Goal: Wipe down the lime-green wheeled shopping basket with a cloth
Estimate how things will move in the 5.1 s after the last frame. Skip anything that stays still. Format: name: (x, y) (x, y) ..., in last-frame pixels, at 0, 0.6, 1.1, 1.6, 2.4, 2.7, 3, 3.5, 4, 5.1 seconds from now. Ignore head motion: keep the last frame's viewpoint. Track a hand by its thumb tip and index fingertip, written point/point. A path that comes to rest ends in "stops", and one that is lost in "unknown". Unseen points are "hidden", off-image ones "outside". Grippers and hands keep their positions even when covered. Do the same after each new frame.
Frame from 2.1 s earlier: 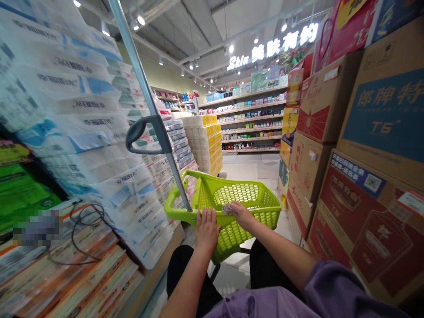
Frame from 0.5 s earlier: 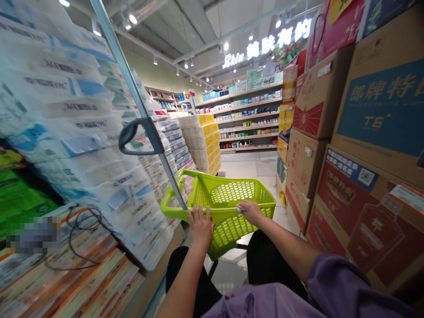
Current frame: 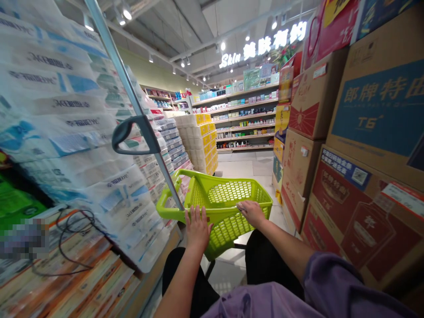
small whitish cloth: (240, 208) (240, 206) (249, 206) (243, 210) (240, 206) (224, 215) (226, 204) (224, 208) (241, 208) (250, 210)
left hand: (210, 222)/(203, 208) (208, 224)/(204, 207) (208, 224)/(205, 207) (208, 225)/(205, 208) (209, 224)/(206, 208) (207, 225)/(206, 208) (209, 224)/(206, 208) (208, 223)/(205, 207) (208, 224)/(206, 207) (213, 216)/(212, 202)
right hand: (238, 207)/(236, 206) (238, 207)/(235, 204) (246, 208)/(241, 204) (247, 212)/(239, 206) (241, 207)/(237, 206) (228, 216)/(223, 210) (229, 209)/(224, 201) (223, 213)/(220, 202) (246, 210)/(239, 205) (252, 210)/(250, 208)

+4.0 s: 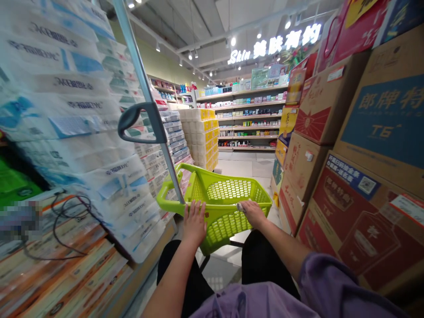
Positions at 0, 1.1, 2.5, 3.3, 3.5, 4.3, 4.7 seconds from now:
lime-green wheeled shopping basket: (219, 204) (216, 198) (228, 197) (226, 193) (226, 193) (220, 203) (224, 200)
small whitish cloth: (240, 207) (248, 210) (229, 227) (240, 221) (236, 221) (218, 246) (226, 213)
left hand: (206, 220)/(204, 203) (211, 213)/(211, 199) (227, 218)/(230, 213) (233, 221)/(229, 211) (235, 230)/(230, 220) (191, 229)/(191, 223) (211, 226)/(208, 215)
right hand: (245, 209)/(238, 204) (250, 210)/(248, 208) (231, 235)/(226, 220) (243, 225)/(238, 218) (243, 225)/(238, 220) (223, 246)/(215, 238) (234, 214)/(225, 207)

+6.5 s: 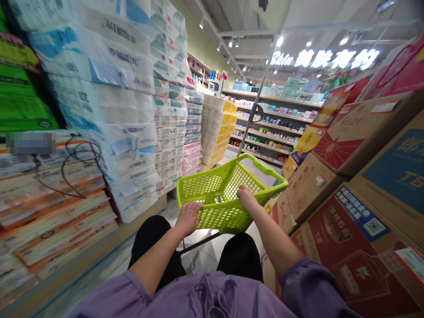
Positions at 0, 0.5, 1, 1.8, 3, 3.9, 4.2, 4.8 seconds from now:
small whitish cloth: hidden (242, 193) (230, 200) (238, 193) (225, 202) (220, 202) (244, 196) (251, 192)
left hand: (199, 217)/(203, 206) (200, 218)/(203, 206) (195, 214)/(202, 199) (198, 216)/(202, 201) (198, 217)/(202, 201) (187, 216)/(190, 202) (188, 211)/(190, 198) (198, 208)/(205, 193)

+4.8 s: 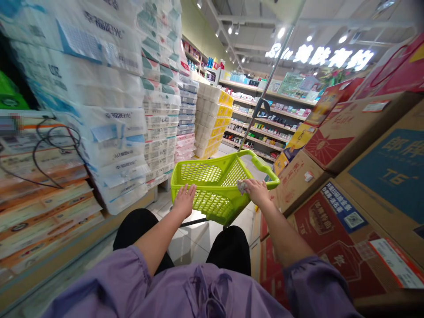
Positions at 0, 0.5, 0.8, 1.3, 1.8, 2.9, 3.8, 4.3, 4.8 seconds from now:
lime-green wheeled shopping basket: (221, 186) (208, 181) (201, 178) (193, 177) (192, 180) (207, 186) (207, 181) (209, 181) (205, 182)
small whitish cloth: (242, 186) (221, 182) (225, 184) (210, 189) (202, 190) (190, 191) (197, 170) (199, 174) (199, 173)
left hand: (188, 201)/(196, 186) (206, 195)/(212, 179) (222, 192)/(222, 177) (212, 192)/(216, 184) (203, 199)/(213, 189) (188, 193)/(194, 183) (204, 187)/(211, 178) (203, 190)/(213, 182) (207, 184)/(210, 178)
right hand: (246, 188)/(241, 183) (228, 185)/(225, 181) (229, 186)/(225, 180) (236, 176)/(231, 165) (224, 173)/(221, 169) (225, 181)/(221, 176) (215, 179)/(215, 174) stops

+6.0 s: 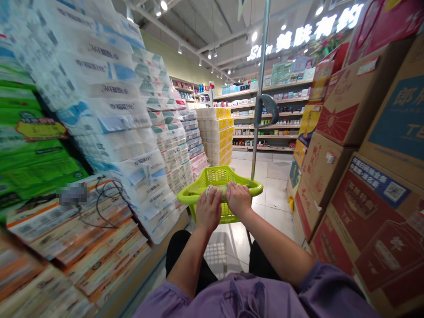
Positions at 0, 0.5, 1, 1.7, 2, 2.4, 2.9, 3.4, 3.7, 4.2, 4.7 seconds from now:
small whitish cloth: (212, 190) (223, 191) (212, 195) (214, 192) (230, 189) (249, 186) (231, 193) (234, 202) (232, 206) (243, 200) (241, 203)
left hand: (216, 203)/(220, 191) (228, 196)/(220, 180) (203, 195)/(204, 187) (210, 192)/(210, 185) (213, 192)/(213, 185) (214, 192)/(214, 185) (202, 191)/(204, 184) (225, 197)/(229, 199) (220, 197)/(225, 200) (232, 200)/(232, 199) (219, 198)/(219, 206)
right hand: (227, 189)/(227, 184) (226, 184)/(224, 178) (213, 193)/(212, 189) (219, 196)/(215, 187) (231, 188)/(229, 184) (247, 184)/(246, 185) (234, 193)/(233, 193) (236, 201)/(230, 195) (237, 205)/(230, 198) (244, 205)/(238, 195) (243, 205)/(235, 199)

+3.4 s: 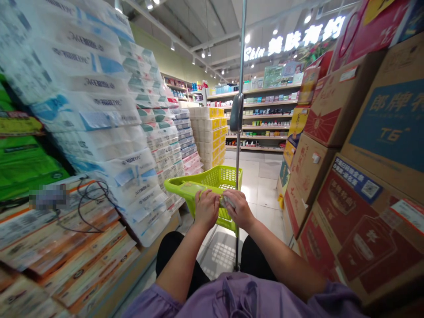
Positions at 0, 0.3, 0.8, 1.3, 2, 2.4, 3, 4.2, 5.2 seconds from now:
lime-green wheeled shopping basket: (211, 195) (214, 193) (217, 192) (219, 196) (220, 199) (221, 200) (225, 199) (232, 201) (233, 199)
small whitish cloth: (227, 202) (224, 206) (235, 201) (233, 204) (220, 196) (217, 198) (213, 199) (212, 221) (212, 200)
left hand: (218, 198)/(221, 199) (213, 198)/(217, 201) (224, 200)/(224, 200) (211, 199)/(211, 207) (202, 203)/(201, 199) (198, 201)/(199, 198) (192, 198)/(194, 196) (199, 210)/(206, 196) (203, 207)/(209, 195)
right hand: (228, 202)/(222, 196) (229, 206)/(222, 198) (236, 205)/(230, 196) (235, 205)/(227, 200) (221, 204)/(213, 193) (219, 203)/(212, 193) (221, 204)/(212, 197) (216, 224)/(205, 219) (215, 207)/(207, 204)

